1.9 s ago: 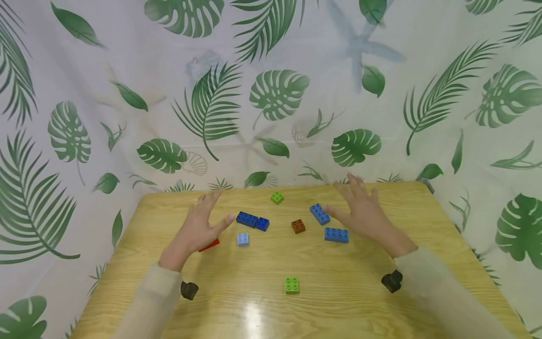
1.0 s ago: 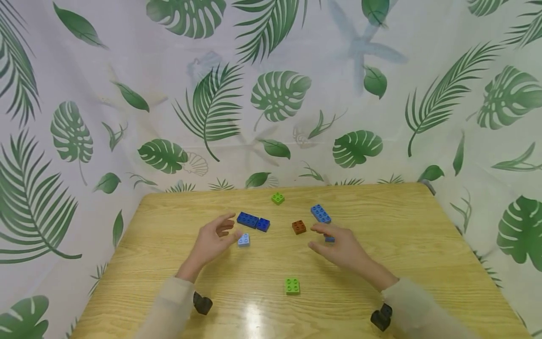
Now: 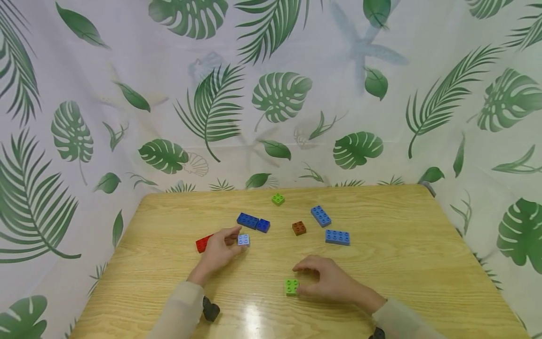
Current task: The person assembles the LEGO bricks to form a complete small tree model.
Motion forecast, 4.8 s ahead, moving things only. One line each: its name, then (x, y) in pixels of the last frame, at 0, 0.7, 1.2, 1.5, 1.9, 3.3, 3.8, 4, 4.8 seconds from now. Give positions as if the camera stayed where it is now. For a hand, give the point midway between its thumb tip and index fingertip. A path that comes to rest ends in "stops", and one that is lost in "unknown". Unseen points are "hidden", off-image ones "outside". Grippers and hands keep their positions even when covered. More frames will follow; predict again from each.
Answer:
small pale blue square brick: (244, 240) (244, 240) (249, 242) (256, 243) (268, 251) (292, 279) stops
left hand: (254, 231) (256, 234) (261, 237) (268, 240) (279, 245) (301, 272) stops

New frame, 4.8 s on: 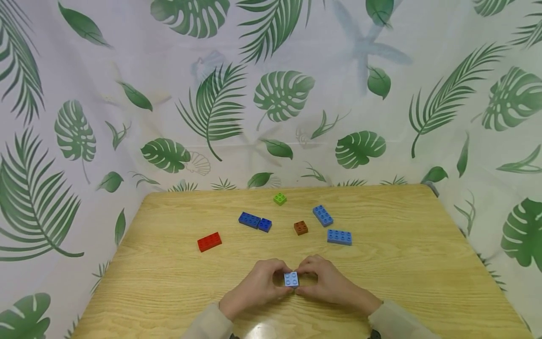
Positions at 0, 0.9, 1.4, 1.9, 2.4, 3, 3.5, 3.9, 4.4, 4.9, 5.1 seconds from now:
small brown square brick: (301, 228) (301, 228) (301, 228) (301, 228) (300, 228) (300, 228) (298, 230) (298, 238) (297, 254) (296, 269) (295, 275)
right hand: (300, 274) (301, 274) (309, 247) (309, 223) (307, 220) (307, 221) (305, 225) (304, 232) (304, 248) (303, 263) (300, 268)

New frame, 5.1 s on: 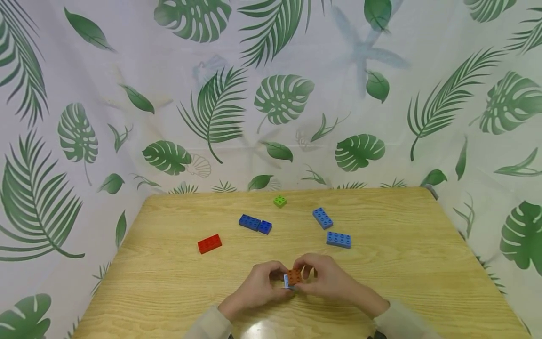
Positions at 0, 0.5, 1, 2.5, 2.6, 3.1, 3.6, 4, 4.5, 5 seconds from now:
long red brick: (209, 244) (209, 244) (209, 244) (209, 244) (209, 244) (209, 244) (209, 244) (210, 244) (213, 242) (228, 243)
left hand: (300, 274) (299, 275) (300, 275) (298, 273) (293, 271) (245, 236) (227, 234) (224, 236) (228, 237) (241, 238)

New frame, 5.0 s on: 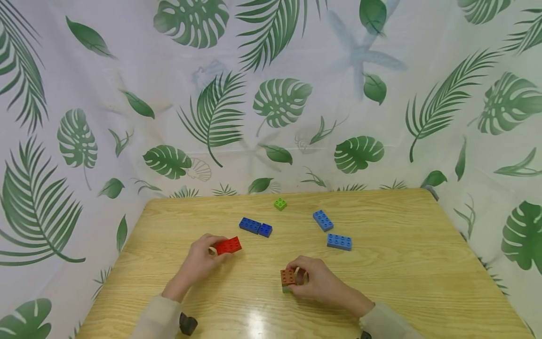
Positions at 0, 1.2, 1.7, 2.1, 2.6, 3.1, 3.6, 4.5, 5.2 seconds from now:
long red brick: (228, 246) (265, 265) (271, 272) stops
left hand: (242, 241) (276, 260) (280, 267) (282, 270) (282, 269) (282, 270) (290, 268) stops
right hand: (294, 271) (294, 271) (293, 271) (294, 271) (294, 271) (288, 267) (289, 268) (306, 250) (342, 233)

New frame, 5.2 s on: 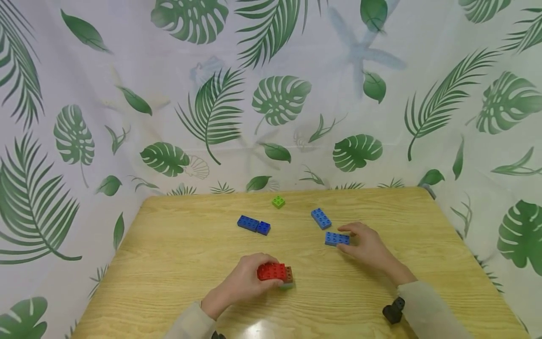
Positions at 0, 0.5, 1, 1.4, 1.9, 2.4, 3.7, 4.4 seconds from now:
long light blue brick: (337, 239) (335, 239) (334, 240) (324, 244) (313, 252) (305, 261) (300, 270) (299, 270)
right hand: (340, 232) (339, 234) (338, 235) (329, 238) (319, 247) (312, 256) (304, 263) (302, 262)

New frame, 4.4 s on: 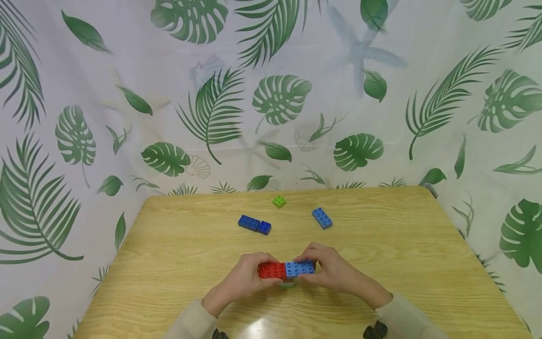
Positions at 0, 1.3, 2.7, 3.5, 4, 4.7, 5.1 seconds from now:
long dark blue brick: (249, 222) (249, 222) (249, 223) (249, 226) (259, 234) (276, 258) (277, 265)
left hand: (289, 265) (289, 265) (257, 217) (257, 224) (264, 232) (279, 254) (281, 260)

